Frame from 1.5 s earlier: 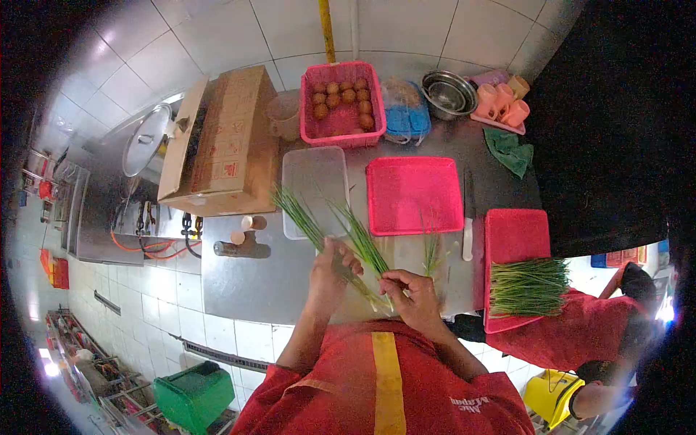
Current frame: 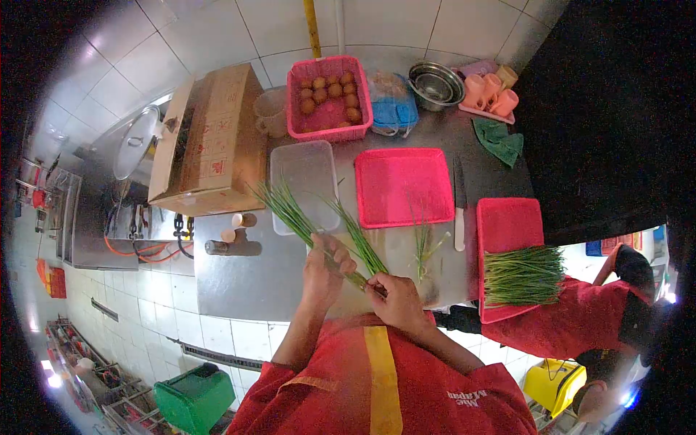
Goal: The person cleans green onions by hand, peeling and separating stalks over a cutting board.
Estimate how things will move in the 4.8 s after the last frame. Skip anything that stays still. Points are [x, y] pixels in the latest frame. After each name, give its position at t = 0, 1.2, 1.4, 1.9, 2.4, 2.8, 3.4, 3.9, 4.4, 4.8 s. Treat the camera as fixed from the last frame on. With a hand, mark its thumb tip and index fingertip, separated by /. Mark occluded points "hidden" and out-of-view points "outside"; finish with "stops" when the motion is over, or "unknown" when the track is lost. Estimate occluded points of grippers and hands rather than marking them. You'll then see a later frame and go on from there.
bunch of green onions: [318, 241] [280, 241] [281, 239] [285, 238] [332, 233] [323, 232] [327, 241] [289, 239] [321, 242] [318, 239]
single green onion stalk: hidden hidden hidden [364, 247] [393, 236] [368, 241] [383, 235] [309, 224] hidden hidden
left hand: [310, 234]/[332, 247] [281, 235]/[299, 249] [285, 235]/[298, 250] [292, 235]/[303, 252] [349, 246]/[353, 256] [353, 247]/[358, 250] [363, 255]/[360, 260] [322, 240]/[326, 240] [350, 250]/[357, 253] [354, 254]/[355, 253]
right hand: [368, 291]/[370, 286] [396, 261]/[397, 258] [387, 271]/[391, 269] [384, 277]/[387, 277] [391, 268]/[391, 269] [373, 281]/[372, 277] [382, 271]/[379, 272] [407, 274]/[408, 272] [373, 271]/[372, 268] [374, 270]/[374, 267]

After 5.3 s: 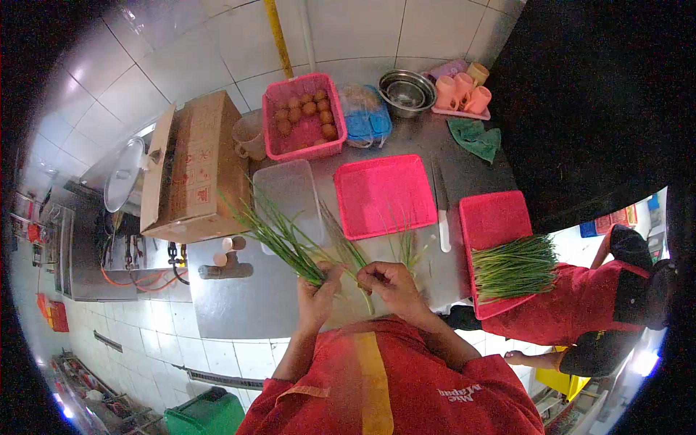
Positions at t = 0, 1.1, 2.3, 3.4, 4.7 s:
bunch of green onions: [299, 259] [296, 261] [318, 258] [294, 249] [297, 259]
left hand: [338, 270]/[341, 271] [332, 267]/[335, 268] [353, 269]/[355, 271] [300, 249]/[318, 255] [289, 252]/[309, 259]

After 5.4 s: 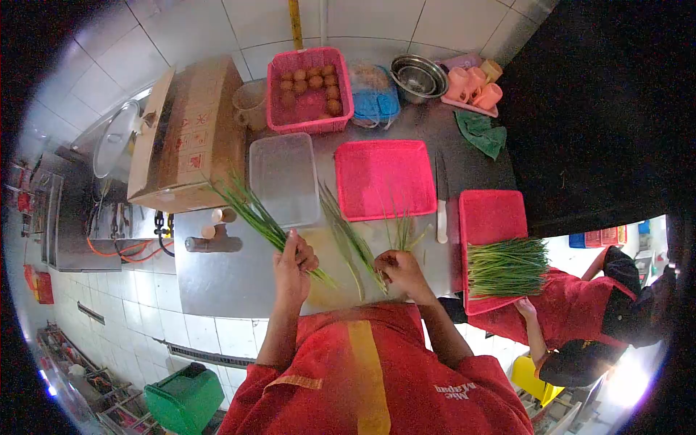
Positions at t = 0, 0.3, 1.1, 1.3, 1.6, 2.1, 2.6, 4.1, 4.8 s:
bunch of green onions: [274, 233] [301, 230] [307, 234] [306, 230] [294, 234] [266, 238] [277, 235] [317, 232] [322, 233]
single green onion stalk: [359, 245] [363, 231] hidden hidden hidden hidden hidden hidden hidden
single green onion stalk: hidden hidden hidden hidden hidden [354, 244] [358, 244] [353, 213] [347, 224]
left hand: [288, 231]/[297, 247] [327, 237]/[329, 249] [303, 225]/[326, 238] [294, 226]/[326, 241] [298, 226]/[317, 248] [272, 229]/[288, 252] [284, 227]/[298, 249] [344, 247]/[347, 244] [356, 254]/[350, 252]
right hand: [377, 263]/[378, 264] [375, 261]/[370, 266] [346, 276]/[348, 273] [345, 277]/[350, 272] [343, 275]/[350, 269] [373, 273]/[378, 270] [378, 267]/[381, 264] [365, 256]/[357, 256] [362, 257]/[358, 259]

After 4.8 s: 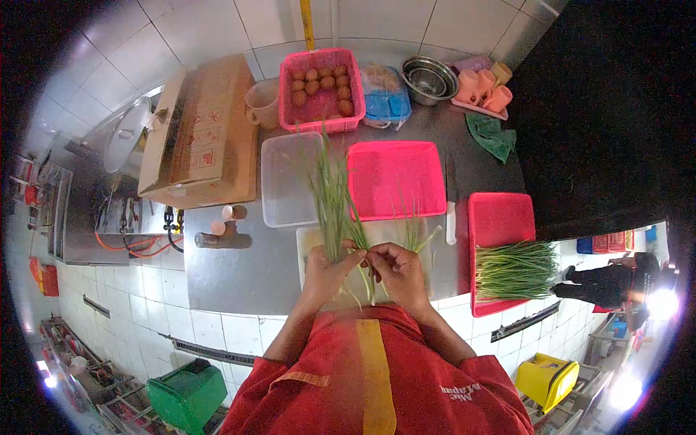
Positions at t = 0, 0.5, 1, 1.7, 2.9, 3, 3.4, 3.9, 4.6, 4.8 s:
bunch of green onions: [332, 231] [327, 232] [323, 233] [278, 234] [325, 226] [330, 227] [322, 225] [308, 222] [308, 216] [310, 216]
single green onion stalk: [357, 223] [370, 219] [373, 220] hidden hidden hidden hidden hidden hidden hidden
left hand: [365, 253]/[359, 250] [359, 249]/[360, 253] [359, 248]/[359, 251] [312, 230]/[309, 232] [352, 247]/[351, 244] [355, 245]/[356, 248] [350, 237]/[348, 247] [333, 231]/[331, 224] [332, 229]/[335, 231] [340, 230]/[344, 228]
right hand: [371, 256]/[367, 258] [374, 253]/[372, 253] [377, 255]/[375, 252] [394, 271]/[394, 268] [375, 262]/[377, 256] [379, 263]/[380, 259] [388, 260]/[387, 258] [389, 257]/[388, 255] [385, 263]/[380, 256] [375, 266]/[371, 263]

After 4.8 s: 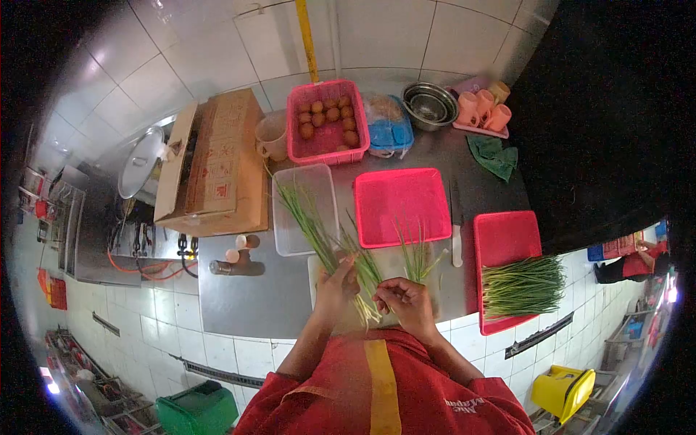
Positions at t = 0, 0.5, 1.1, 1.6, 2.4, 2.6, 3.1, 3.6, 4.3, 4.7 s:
bunch of green onions: [321, 246] [314, 249] [262, 258] [311, 250] [304, 263] [304, 261] [292, 263] [280, 261] [313, 264] [312, 262]
left hand: [349, 258]/[353, 257] [336, 255]/[340, 252] [285, 258]/[287, 254] [322, 255]/[336, 262] [287, 255]/[317, 261] [288, 255]/[317, 262] [292, 254]/[308, 268] [282, 255]/[298, 269] [303, 252]/[323, 265] [309, 253]/[328, 267]
right hand: [382, 291]/[379, 289] [376, 294]/[374, 293] [356, 302]/[353, 299] [357, 295]/[357, 289] [356, 310]/[360, 308] [355, 310]/[360, 307] [359, 312]/[362, 309] [388, 291]/[392, 288] [364, 299]/[363, 293] [350, 304]/[353, 299]

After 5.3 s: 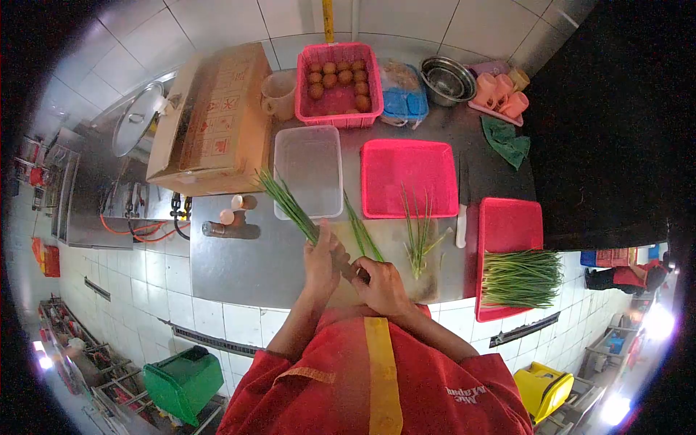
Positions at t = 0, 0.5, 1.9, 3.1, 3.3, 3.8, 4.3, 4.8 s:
bunch of green onions: [310, 231] [282, 228] [335, 228] [289, 223] [325, 225] [300, 226] [309, 226] [308, 227]
single green onion stalk: hidden [373, 245] [361, 227] [317, 219] [349, 226] [323, 218] [352, 232] hidden
left hand: [323, 220]/[328, 242] [290, 219]/[298, 239] [364, 251]/[362, 249] [327, 230]/[325, 232] [359, 241]/[357, 245] [339, 232]/[335, 239] [325, 218]/[333, 225] [303, 216]/[325, 225]
right hand: [356, 276]/[356, 269] [393, 263]/[398, 262] [373, 267]/[376, 261] [416, 262]/[419, 259] [396, 261]/[397, 257] [382, 273]/[377, 271] [370, 266]/[367, 269] [358, 282]/[360, 291]

